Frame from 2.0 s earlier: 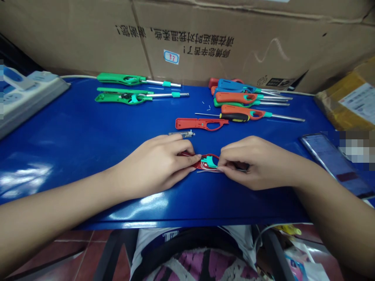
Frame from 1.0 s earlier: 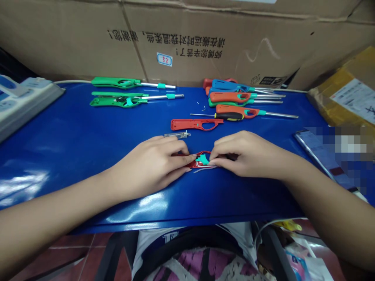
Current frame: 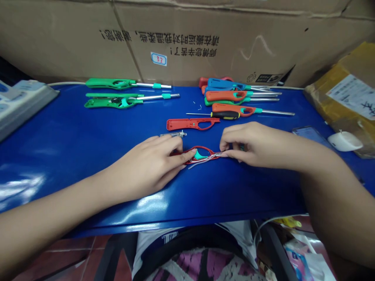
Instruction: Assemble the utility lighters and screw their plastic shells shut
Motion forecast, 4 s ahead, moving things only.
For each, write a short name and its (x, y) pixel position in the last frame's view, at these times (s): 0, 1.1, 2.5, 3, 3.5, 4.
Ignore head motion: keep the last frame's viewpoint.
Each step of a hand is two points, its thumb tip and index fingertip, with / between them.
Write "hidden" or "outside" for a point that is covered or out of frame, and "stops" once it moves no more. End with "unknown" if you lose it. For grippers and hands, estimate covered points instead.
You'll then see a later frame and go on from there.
left hand: (186, 165)/(197, 154) (183, 166)/(196, 161) stops
right hand: (228, 153)/(225, 156) (211, 161)/(217, 163) (218, 157)/(212, 159) stops

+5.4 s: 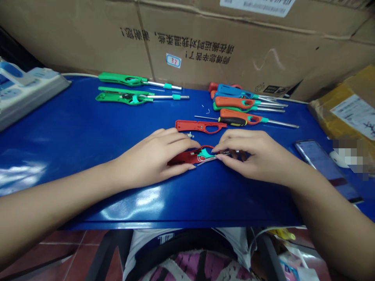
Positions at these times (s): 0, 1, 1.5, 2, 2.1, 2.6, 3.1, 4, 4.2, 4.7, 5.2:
clear gas canister: (188, 135) (190, 140) (192, 151) (192, 152) (192, 153) (193, 153) (193, 156) (193, 154) (193, 155) (193, 157) (193, 158)
left hand: (194, 165)/(200, 150) (190, 139)/(194, 146) (194, 148)/(190, 164) (195, 149)/(192, 164) (196, 149)/(192, 164) (196, 151)/(193, 163) (197, 153)/(188, 168) (197, 151)/(189, 167) (196, 151)/(190, 167) (196, 154)/(189, 169) (196, 155)/(189, 170)
right hand: (221, 156)/(214, 157) (218, 153)/(214, 154) (211, 150)/(208, 153) (211, 154)/(207, 157) (211, 154)/(206, 156) (212, 154)/(207, 159) (211, 158)/(206, 162) (214, 155)/(206, 159) (213, 157)/(206, 160) (213, 158)/(204, 161) (212, 161)/(205, 161)

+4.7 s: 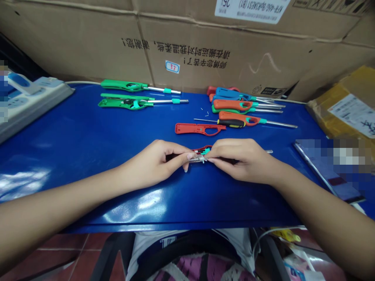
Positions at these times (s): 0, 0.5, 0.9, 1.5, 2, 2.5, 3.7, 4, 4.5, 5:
clear gas canister: (193, 159) (194, 160) (194, 159) (193, 160) (193, 158) (193, 159) (194, 157) (193, 156) (189, 155) (188, 153)
left hand: (196, 156)/(190, 171) (196, 158)/(190, 172) (195, 156)/(190, 171) (195, 158)/(191, 173) (195, 156)/(190, 172) (196, 156)/(193, 170) (195, 156)/(192, 168) (194, 155)/(198, 159) (189, 150)/(191, 153) (190, 155)/(192, 151)
right hand: (213, 160)/(204, 163) (212, 162)/(205, 163) (212, 160)/(208, 159) (211, 161)/(206, 163) (211, 160)/(206, 163) (211, 161)/(204, 160) (209, 154)/(207, 158) (209, 151)/(207, 153) (209, 154)/(200, 148) (208, 157)/(197, 149)

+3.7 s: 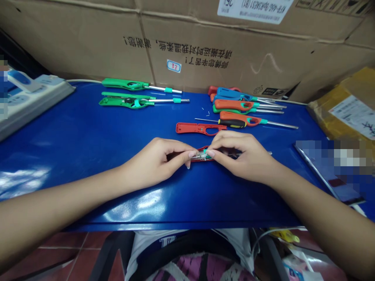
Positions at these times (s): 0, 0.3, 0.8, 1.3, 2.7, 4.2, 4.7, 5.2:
red utility lighter body with teal trigger: (206, 155) (207, 155) (206, 152) (206, 152) (205, 154) (212, 151) stops
clear gas canister: (195, 156) (194, 155) (190, 154) (189, 152) (189, 153) (194, 149) stops
left hand: (197, 156)/(193, 167) (195, 154)/(198, 159) (190, 150)/(192, 153) (190, 154)/(193, 151) (191, 154)/(195, 151) (182, 158)/(206, 154) stops
right hand: (210, 154)/(208, 157) (210, 151)/(208, 153) (210, 154)/(201, 147) (209, 156)/(198, 149) (210, 162)/(197, 152) (222, 158)/(222, 157) (217, 155)/(216, 156) (221, 152)/(213, 153)

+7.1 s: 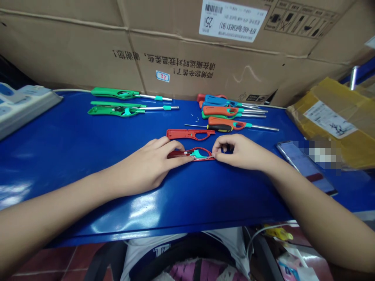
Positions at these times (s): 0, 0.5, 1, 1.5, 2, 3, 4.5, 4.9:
red plastic shell half: (190, 134) (190, 134) (190, 134) (198, 135) (197, 137) (192, 153) stops
left hand: (171, 163)/(195, 157) (172, 163)/(195, 158) (178, 164)/(186, 156) (175, 161)/(176, 157) (174, 147)/(181, 127) (175, 159)/(180, 148) (177, 162)/(180, 153) (177, 162)/(180, 153)
right hand: (216, 156)/(215, 157) (218, 156)/(215, 157) (213, 146)/(202, 141) (213, 143)/(214, 144) (215, 136)/(216, 134) (206, 158)/(201, 147) stops

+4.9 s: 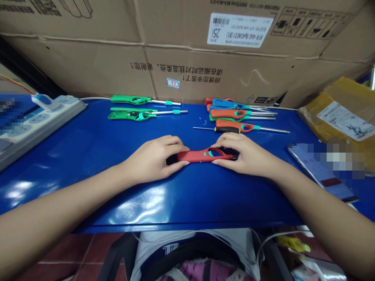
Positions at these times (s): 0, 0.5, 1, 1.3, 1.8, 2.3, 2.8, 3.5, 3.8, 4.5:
red utility lighter body with teal trigger: (212, 157) (211, 157) (211, 158) (210, 157) (212, 157) (212, 157) (212, 155) (212, 158) (210, 150) (191, 130)
red plastic shell half: (202, 156) (201, 156) (201, 158) (199, 157) (202, 154) (201, 155) (199, 153) (201, 156) (195, 146) (171, 128)
left hand: (187, 162)/(189, 154) (186, 162)/(189, 153) (186, 163)/(190, 155) (183, 166)/(184, 157) (191, 162)/(190, 158) (189, 162)/(189, 161) (193, 144)/(192, 159) (194, 165)/(201, 154) (186, 148)/(189, 143) (159, 118)/(154, 124)
right hand: (215, 162)/(209, 152) (214, 163)/(209, 150) (213, 164)/(207, 151) (214, 162)/(208, 151) (212, 160)/(211, 158) (214, 159)/(210, 156) (212, 170)/(203, 146) (213, 161)/(201, 158) (218, 155)/(213, 153) (227, 139)/(224, 125)

